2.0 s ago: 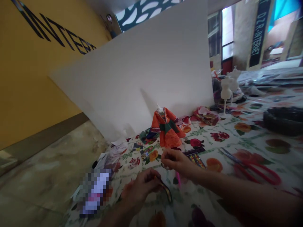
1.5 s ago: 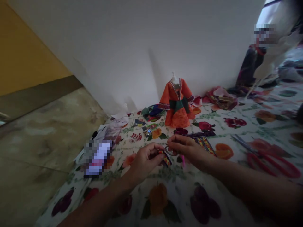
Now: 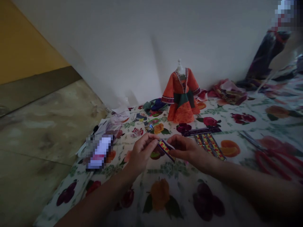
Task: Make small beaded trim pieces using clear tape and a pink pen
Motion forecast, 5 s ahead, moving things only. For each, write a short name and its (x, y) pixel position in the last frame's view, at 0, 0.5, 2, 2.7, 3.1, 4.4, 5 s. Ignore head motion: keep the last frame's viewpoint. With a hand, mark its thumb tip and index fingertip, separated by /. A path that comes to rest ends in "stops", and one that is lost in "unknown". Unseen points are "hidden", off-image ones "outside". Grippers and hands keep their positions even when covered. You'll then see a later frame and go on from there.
thin whitish tape strip: (167, 144) (167, 144) (170, 142) (172, 142) (176, 148) (169, 146) (168, 149)
left hand: (159, 140)/(158, 140) (161, 141)/(158, 142) (164, 146)/(163, 145) (163, 146)/(161, 147) (164, 146)/(162, 146) (165, 148)/(165, 146) (166, 150)/(168, 148)
right hand: (167, 153)/(169, 147) (167, 152)/(169, 146) (170, 150)/(170, 142) (171, 145)/(171, 141) (174, 142)/(177, 144) (170, 147)/(172, 150) (169, 149)/(173, 153)

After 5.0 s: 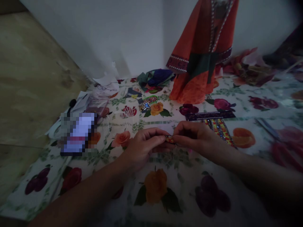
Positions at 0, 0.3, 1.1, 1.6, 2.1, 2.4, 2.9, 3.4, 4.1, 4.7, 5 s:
left hand: (168, 138)/(170, 135) (169, 137)/(170, 136) (171, 138)/(170, 136) (171, 140)/(170, 137) (172, 139)/(170, 137) (172, 140)/(170, 138) (172, 139)/(170, 138) (172, 139)/(170, 138) (169, 138)/(167, 139) (164, 137)/(165, 138) (162, 137)/(164, 137)

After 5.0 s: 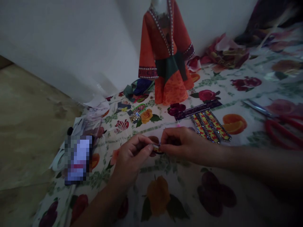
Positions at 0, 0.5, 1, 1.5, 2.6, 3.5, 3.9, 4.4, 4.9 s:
left hand: (152, 145)/(153, 146) (151, 143)/(151, 143) (160, 150)/(157, 144) (157, 150)/(156, 144) stops

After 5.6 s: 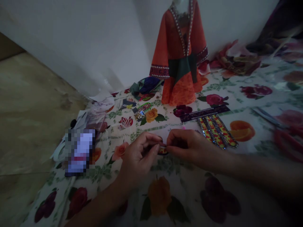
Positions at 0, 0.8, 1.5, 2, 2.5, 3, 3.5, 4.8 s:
left hand: (159, 145)/(160, 142) (166, 151)/(164, 147) (166, 148)/(164, 148) (166, 149)/(164, 149) (165, 148)/(165, 151) (168, 151)/(167, 154) (166, 150)/(166, 153) (164, 152)/(164, 152)

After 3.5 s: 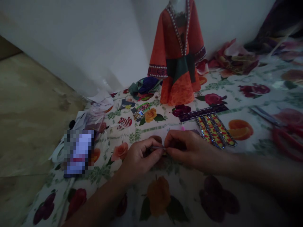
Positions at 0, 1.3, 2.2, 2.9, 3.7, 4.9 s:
thin whitish tape strip: (160, 148) (159, 148) (159, 148) (159, 148) (162, 147) (168, 148)
left hand: (165, 150)/(165, 153) (163, 152)/(163, 152) (163, 151)/(162, 152) (164, 152)/(163, 152) (159, 150)/(159, 150) (164, 154)/(162, 155)

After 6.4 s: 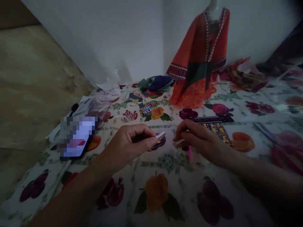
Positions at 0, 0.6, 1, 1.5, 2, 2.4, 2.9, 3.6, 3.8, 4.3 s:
colorful patterned fabric strip: (157, 141) (162, 151) (166, 154) (166, 153) stops
thin whitish tape strip: (160, 135) (163, 148) (171, 150) (167, 150) (167, 153) (169, 153) stops
left hand: (159, 139)/(157, 142) (163, 149)/(162, 152) (165, 154)/(165, 157) (163, 152)/(164, 154) (169, 158)/(166, 161) (169, 157)/(167, 162) (170, 156)/(170, 161) (166, 152)/(166, 156) (167, 153)/(167, 155) (168, 156)/(168, 156)
right hand: (180, 133)/(179, 136) (183, 134)/(178, 131) (173, 155)/(172, 150) (171, 153)/(174, 156) (175, 156)/(174, 158) (176, 155)/(175, 158) (176, 156)/(175, 158) (175, 155)/(172, 148) (175, 153)/(177, 153) (176, 153)/(176, 154)

